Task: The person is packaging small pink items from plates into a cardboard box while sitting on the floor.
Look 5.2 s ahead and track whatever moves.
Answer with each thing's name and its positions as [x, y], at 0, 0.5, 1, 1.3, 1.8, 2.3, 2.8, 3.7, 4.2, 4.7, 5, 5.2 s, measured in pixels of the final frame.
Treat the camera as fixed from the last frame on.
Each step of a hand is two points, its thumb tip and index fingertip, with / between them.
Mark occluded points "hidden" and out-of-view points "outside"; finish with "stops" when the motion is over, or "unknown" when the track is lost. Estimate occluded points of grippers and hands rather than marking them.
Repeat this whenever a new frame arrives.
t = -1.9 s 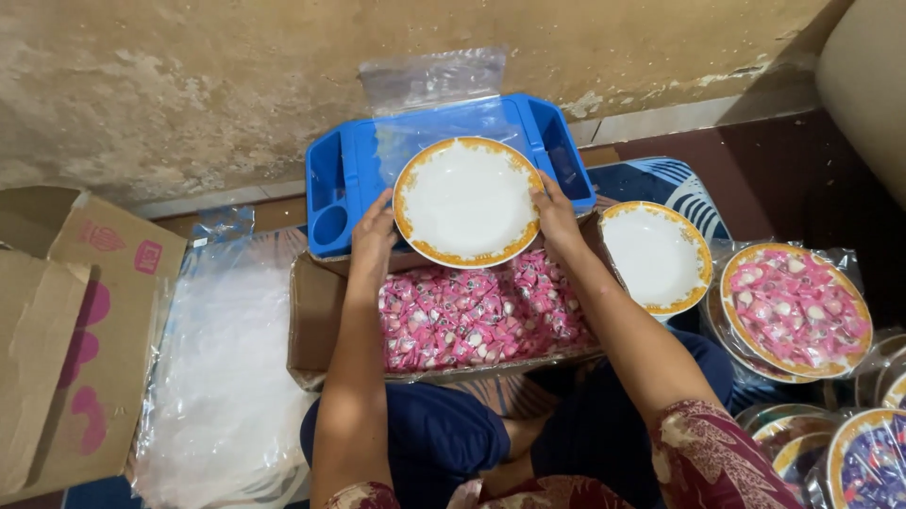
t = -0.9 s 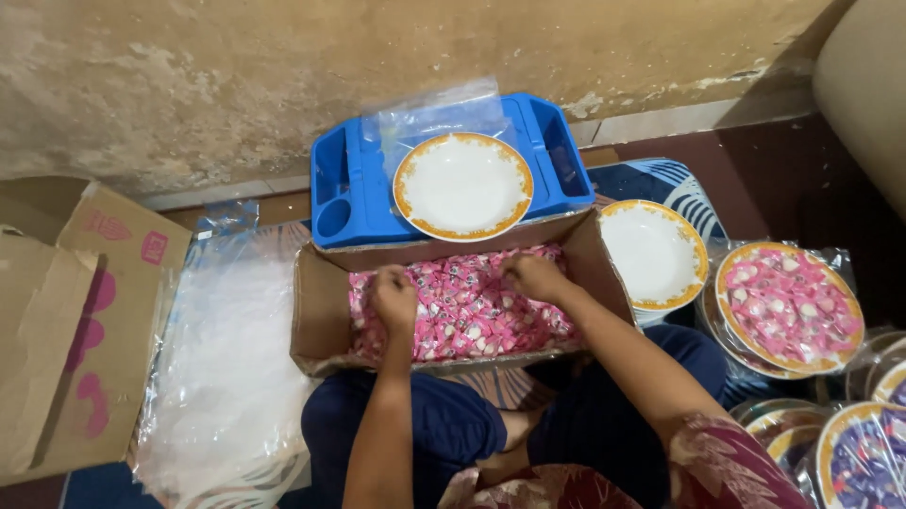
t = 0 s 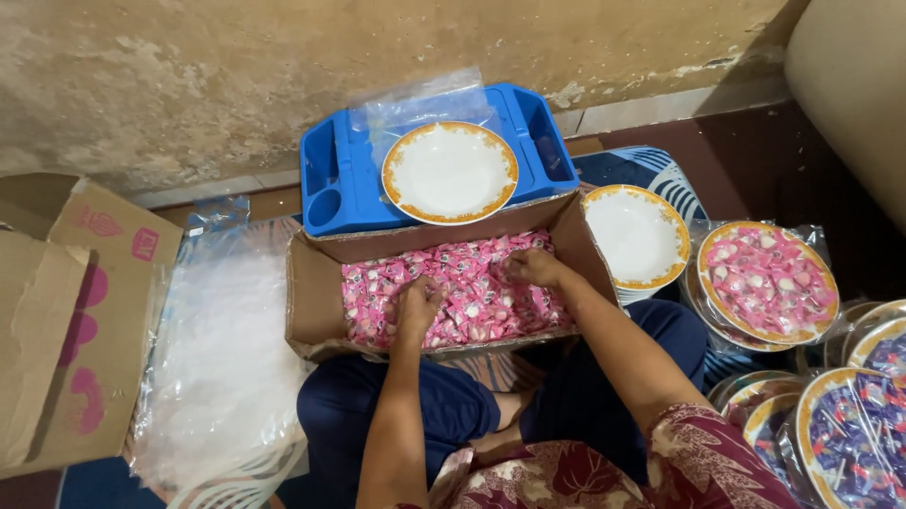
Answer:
pink wrapped candy: [432, 290] [432, 210] [445, 194] [445, 194] [445, 194] [445, 194] [445, 194] hidden hidden hidden hidden hidden
pink wrapped candy: [505, 267] [505, 193] [467, 177] stops
left hand: [443, 298]/[439, 291] [440, 212]/[430, 202] [391, 273]/[376, 269] [401, 312]/[368, 302] [440, 300]/[436, 279] [441, 301]/[432, 275] [428, 202]/[433, 181] [449, 316]/[451, 305] [447, 299]/[442, 295] [422, 280]/[425, 265] [435, 209]/[439, 177] [397, 254]/[397, 235]
right hand: [511, 272]/[506, 270] [493, 205]/[485, 179] [507, 249]/[500, 251] [518, 275]/[541, 261] [498, 292]/[495, 280] [496, 274]/[491, 262] [501, 201]/[490, 187] [501, 306]/[501, 296] [487, 285]/[485, 276] [519, 256]/[515, 252] [484, 169]/[492, 150] [528, 214]/[527, 210]

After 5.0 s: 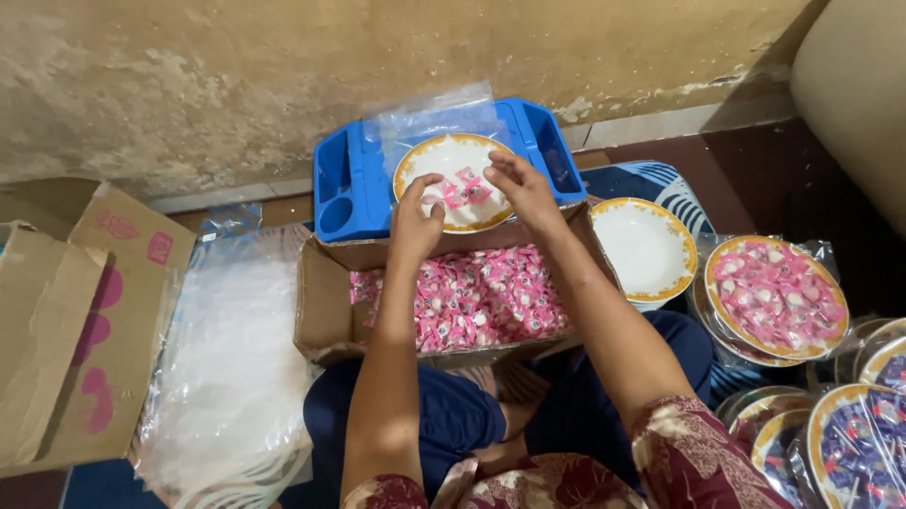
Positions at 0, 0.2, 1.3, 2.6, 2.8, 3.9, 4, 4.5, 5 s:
left hand: [437, 209]/[441, 179] [401, 253]/[401, 235] [441, 310]/[447, 299] [449, 326]/[450, 309] [448, 326]/[448, 314] [423, 255]/[436, 245] [429, 223]/[439, 206] [435, 314]/[439, 293] [448, 317]/[449, 304]
right hand: [484, 172]/[492, 155] [526, 215]/[526, 212] [499, 291]/[495, 287] [499, 337]/[500, 314] [500, 326]/[493, 308] [510, 230]/[499, 226] [504, 203]/[489, 196] [492, 329]/[494, 299] [493, 301]/[488, 288]

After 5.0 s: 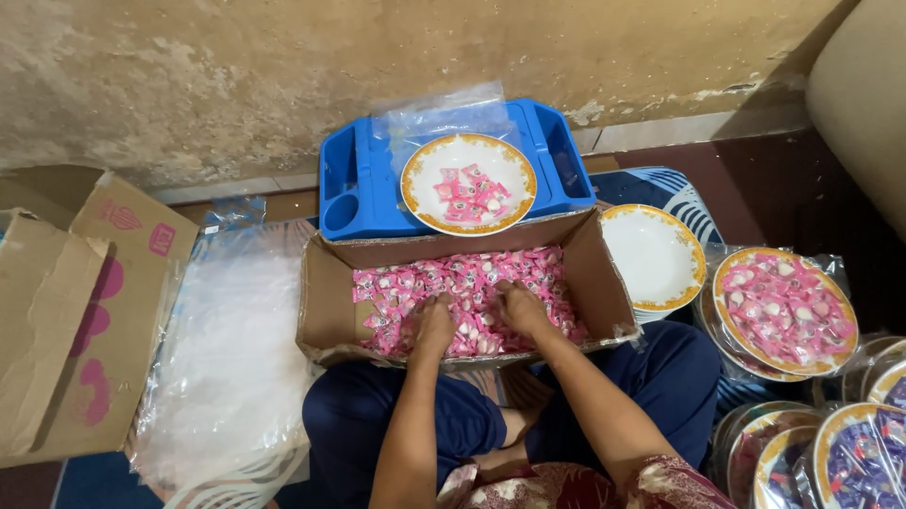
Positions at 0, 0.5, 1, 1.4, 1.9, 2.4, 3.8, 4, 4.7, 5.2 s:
left hand: [451, 320]/[452, 307] [439, 268]/[451, 252] [427, 289]/[427, 269] [449, 335]/[453, 310] [450, 322]/[449, 306] [446, 316]/[440, 300] [451, 323]/[451, 307] [454, 319]/[452, 307] [436, 281]/[442, 269] [413, 274]/[417, 264]
right hand: [497, 305]/[492, 291] [500, 246]/[501, 244] [506, 281]/[503, 269] [492, 336]/[494, 313] [497, 325]/[501, 303] [494, 307]/[492, 302] [503, 335]/[500, 310] [504, 334]/[497, 312] [513, 261]/[508, 252] [510, 267]/[507, 262]

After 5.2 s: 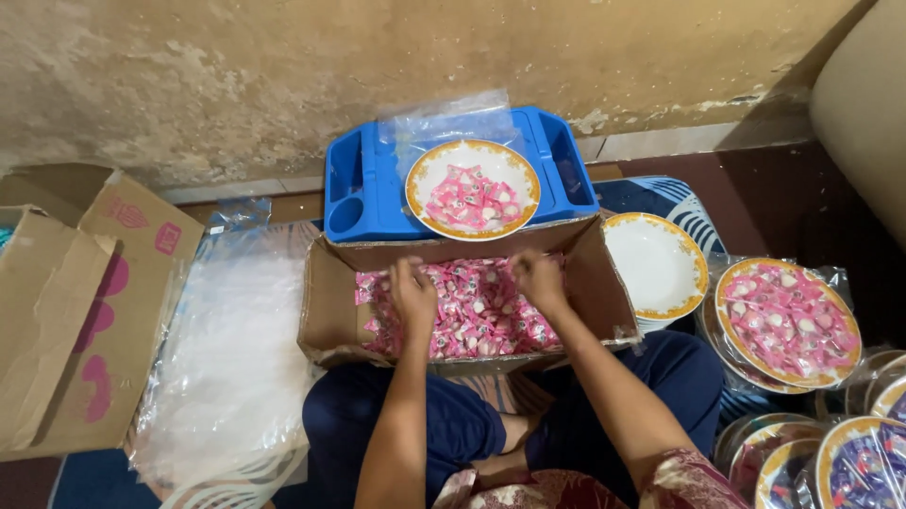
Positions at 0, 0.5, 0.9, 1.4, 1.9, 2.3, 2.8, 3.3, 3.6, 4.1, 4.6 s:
left hand: [418, 274]/[422, 264] [451, 323]/[452, 307] [449, 316]/[448, 308] [444, 277]/[443, 282] [425, 274]/[425, 265] [457, 326]/[454, 313] [454, 319]/[452, 306] [441, 292]/[444, 281] [454, 210]/[454, 186] [437, 294]/[440, 282] [445, 304]/[448, 291]
right hand: [514, 270]/[512, 265] [506, 334]/[496, 309] [508, 301]/[496, 284] [505, 277]/[499, 264] [517, 269]/[512, 268] [508, 335]/[505, 311] [506, 312]/[497, 298] [510, 291]/[508, 291] [499, 215]/[487, 197] [460, 222]/[462, 217] [453, 211]/[453, 190]

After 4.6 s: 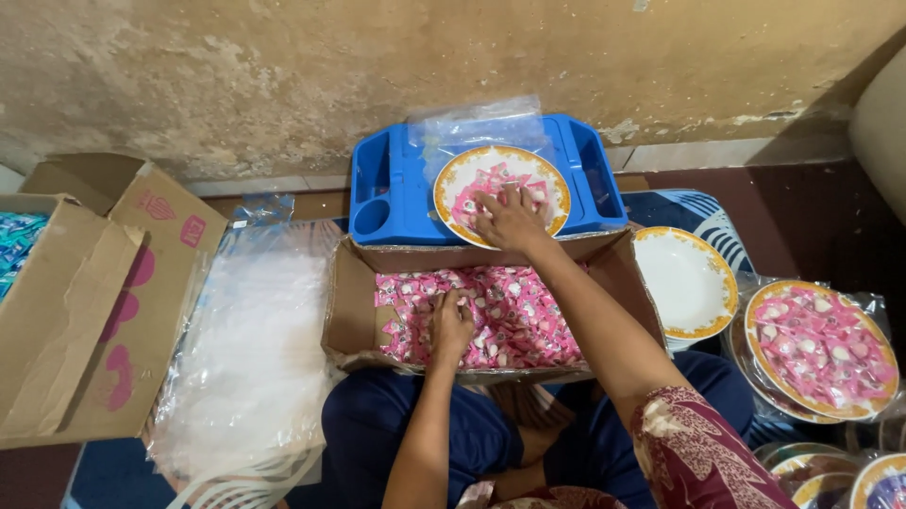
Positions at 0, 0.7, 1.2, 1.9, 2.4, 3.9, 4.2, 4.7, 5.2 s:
left hand: [465, 311]/[469, 298] [471, 320]/[469, 301] [470, 340]/[473, 325] [461, 305]/[472, 290] [439, 262]/[447, 246] [474, 332]/[469, 312] [469, 291]/[479, 272] [443, 277]/[446, 270] [461, 339]/[452, 322]
right hand: [478, 219]/[478, 197] [531, 307]/[521, 295] [524, 337]/[524, 326] [533, 285]/[527, 279] [547, 262]/[541, 262] [524, 309]/[509, 299] [552, 280]/[530, 257] [555, 271]/[547, 269] [531, 315]/[537, 315]

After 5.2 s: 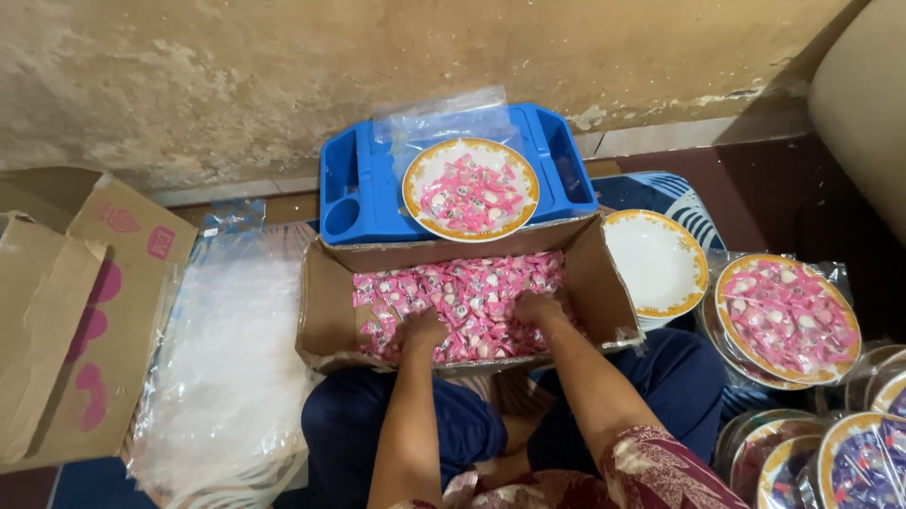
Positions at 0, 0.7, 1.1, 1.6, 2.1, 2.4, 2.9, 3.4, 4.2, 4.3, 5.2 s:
left hand: [440, 333]/[432, 315] [438, 305]/[446, 296] [433, 301]/[443, 291] [440, 214]/[441, 188] [417, 281]/[401, 270] [400, 293]/[374, 282] [443, 292]/[443, 291] [439, 300]/[451, 286] [435, 207]/[436, 178] [416, 234]/[419, 220] [448, 312]/[452, 295]
right hand: [508, 305]/[516, 305] [504, 290]/[502, 278] [501, 300]/[489, 283] [521, 202]/[512, 173] [519, 272]/[533, 260] [520, 281]/[537, 263] [509, 285]/[504, 270] [508, 284]/[505, 270] [532, 205]/[529, 178] [539, 230]/[536, 222] [490, 306]/[489, 281]

